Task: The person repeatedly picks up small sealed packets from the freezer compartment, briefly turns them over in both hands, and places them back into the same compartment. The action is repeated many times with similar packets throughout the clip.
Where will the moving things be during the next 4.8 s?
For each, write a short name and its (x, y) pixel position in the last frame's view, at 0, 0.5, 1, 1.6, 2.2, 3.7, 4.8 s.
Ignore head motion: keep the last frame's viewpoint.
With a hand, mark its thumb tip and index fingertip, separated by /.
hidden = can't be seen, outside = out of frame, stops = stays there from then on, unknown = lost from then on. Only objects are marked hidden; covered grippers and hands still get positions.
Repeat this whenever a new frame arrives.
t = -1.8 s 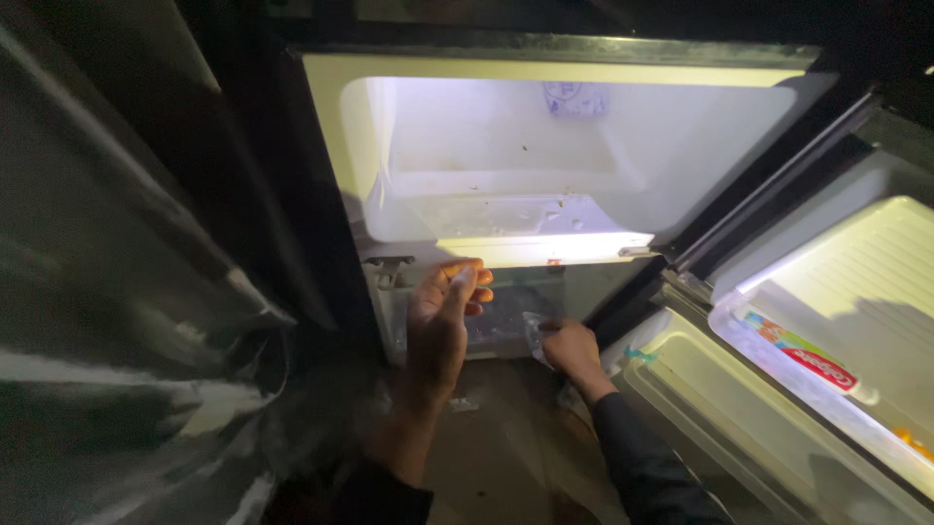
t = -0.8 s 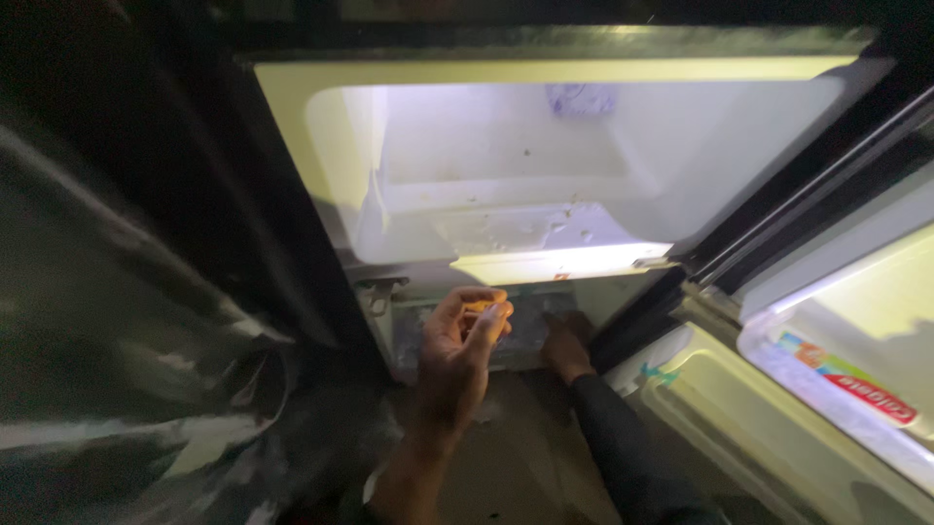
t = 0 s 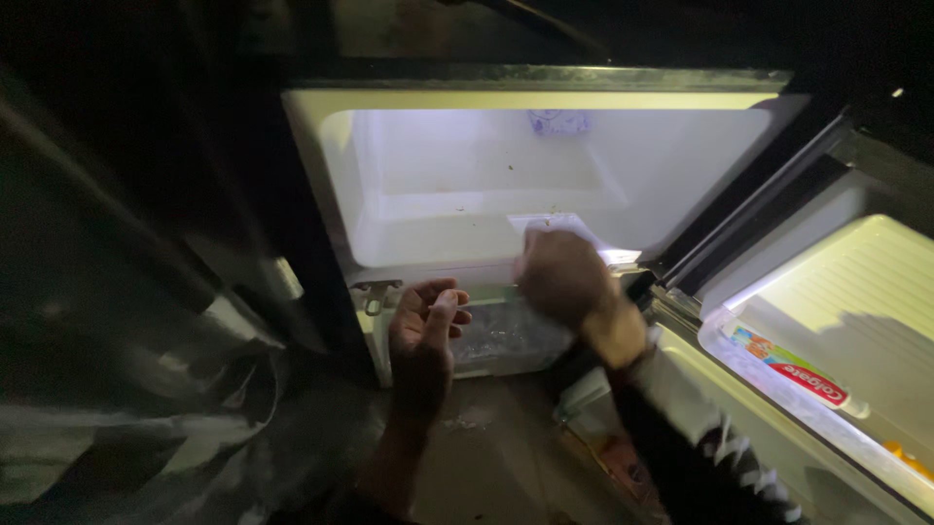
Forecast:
clear water sachet with purple print: (559, 122) (526, 121) (517, 121) (579, 184) (555, 242) (507, 270) (518, 290)
left hand: (448, 296)/(454, 286) (453, 289)/(462, 288) (467, 288)/(473, 287) (481, 306)/(487, 303) (545, 362)/(533, 299) (470, 311)/(493, 285) (462, 313)/(497, 282)
right hand: (523, 258)/(531, 254) (508, 124)/(533, 118) (516, 128)/(533, 109) (568, 192)/(586, 170) (581, 268)/(551, 238) (490, 328)/(490, 295) (507, 324)/(515, 288)

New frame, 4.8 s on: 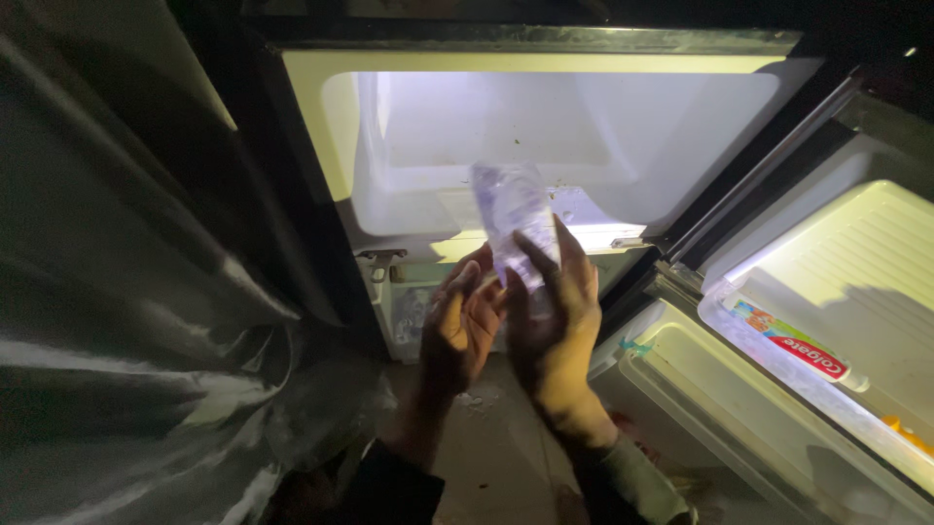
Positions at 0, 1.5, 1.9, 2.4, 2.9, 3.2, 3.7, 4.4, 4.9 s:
clear water sachet with purple print: (515, 226) (477, 321) (474, 334) (443, 292) hidden hidden hidden hidden hidden
left hand: (467, 267)/(501, 238) (379, 255)/(410, 234) (373, 242)/(406, 231) (373, 236)/(403, 226) (389, 235)/(416, 226) (413, 244)/(427, 235) (435, 256)/(446, 249) (442, 262)/(446, 258) (446, 262)/(453, 258)
right hand: (510, 276)/(518, 239) (508, 309)/(494, 295) (485, 329)/(475, 312) (440, 290)/(442, 281) (404, 283)/(410, 271) (406, 297)/(414, 289) (497, 293)/(495, 283) (459, 303)/(475, 285) (477, 306)/(479, 282)

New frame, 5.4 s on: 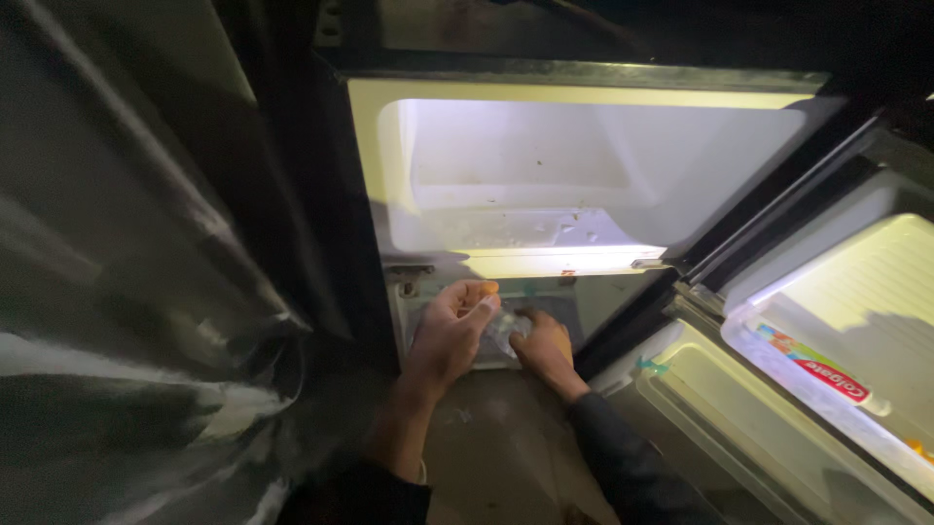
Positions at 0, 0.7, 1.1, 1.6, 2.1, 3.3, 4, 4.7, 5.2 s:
clear water sachet with purple print: (508, 332) (555, 292) (571, 257) (581, 262) (553, 264) (511, 205) (442, 121) (413, 118) (432, 122)
left hand: (489, 301)/(487, 294) (501, 287)/(485, 257) (571, 300)/(559, 265) (586, 313)/(573, 269) (523, 290)/(525, 263) (462, 271)/(481, 246) (431, 267)/(444, 240) (429, 264)/(442, 241) (427, 265)/(445, 251)
right hand: (514, 334)/(520, 311) (608, 317)/(585, 275) (619, 295)/(580, 255) (626, 302)/(591, 258) (551, 314)/(589, 264) (526, 220)/(541, 190) (451, 90)/(467, 80) (435, 135)/(419, 105) (482, 211)/(480, 208)

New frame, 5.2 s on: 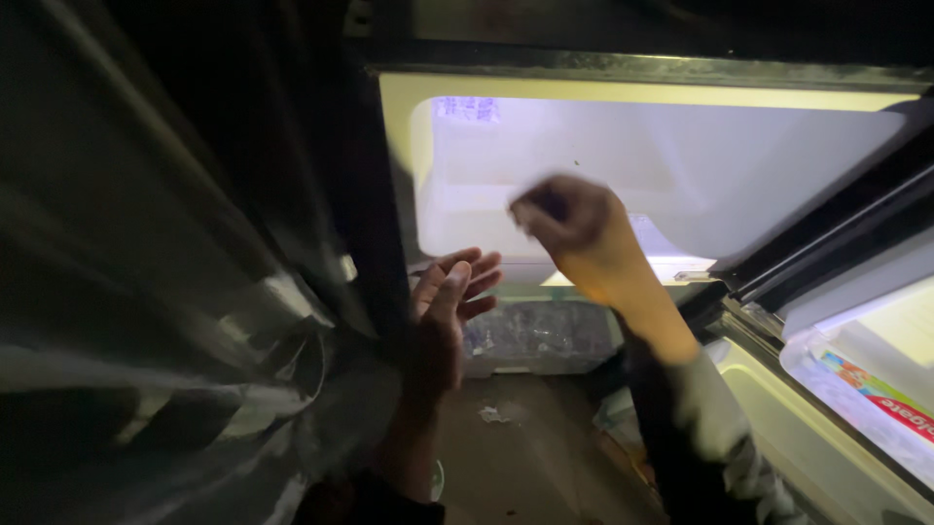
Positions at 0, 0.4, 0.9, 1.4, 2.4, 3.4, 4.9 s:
clear water sachet with purple print: hidden hidden hidden (482, 346) (663, 308) (682, 299) (600, 290)
left hand: (460, 269)/(479, 253) (472, 282)/(490, 284) (469, 273)/(487, 273) (473, 271)/(485, 268) (600, 330)/(592, 290) (607, 326)/(594, 277) (534, 305)/(554, 267)
right hand: (523, 212)/(520, 209) (512, 336)/(516, 328) (466, 330)/(478, 313) (495, 358)/(484, 328) (678, 334)/(629, 289) (656, 332)/(682, 290) (595, 331)/(622, 265)

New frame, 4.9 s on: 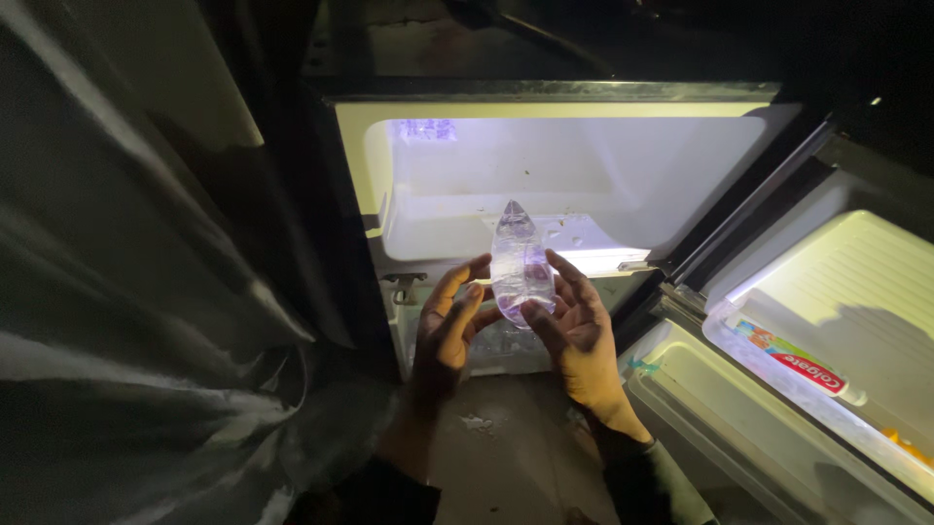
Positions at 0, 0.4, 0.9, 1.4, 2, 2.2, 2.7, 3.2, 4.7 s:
clear water sachet with purple print: (520, 265) (518, 205) (472, 137) (450, 128) (475, 129) stops
left hand: (475, 288)/(493, 256) (449, 272)/(461, 240) (413, 259)/(424, 238) (419, 256)/(430, 237) (411, 257)/(420, 236) (409, 262)/(420, 242) (420, 263)/(433, 249) (411, 261)/(426, 247) (457, 272)/(459, 256)
right hand: (529, 306)/(551, 250) (525, 230)/(543, 191) (473, 110)/(503, 93) (441, 104)/(446, 96) (463, 157)/(466, 134) (483, 272)/(471, 265) (432, 333)/(435, 312) (404, 317)/(407, 301) (583, 311)/(560, 283)

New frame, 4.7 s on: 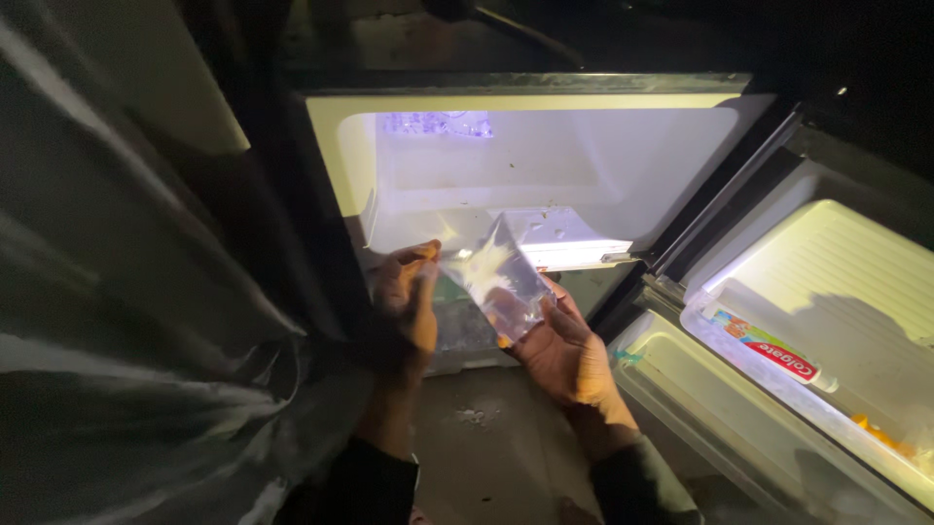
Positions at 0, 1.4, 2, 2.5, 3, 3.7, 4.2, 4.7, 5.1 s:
clear water sachet with purple print: (499, 279) (523, 256) (512, 265) (509, 262) (527, 246) (496, 126) (484, 118) (480, 124) (481, 113)
left hand: (428, 266)/(430, 251) (492, 282)/(498, 252) (477, 291)/(501, 262) (481, 288)/(480, 257) (466, 279)/(473, 258) (449, 265)/(457, 251) (447, 266)/(452, 248) stops
right hand: (552, 302)/(531, 274) (512, 316)/(529, 278) (492, 328)/(496, 286) (524, 301)/(539, 256) (555, 276)/(560, 242) (506, 106)/(514, 101) (481, 108)/(501, 98) (491, 136)/(491, 127) (485, 125)/(485, 100)

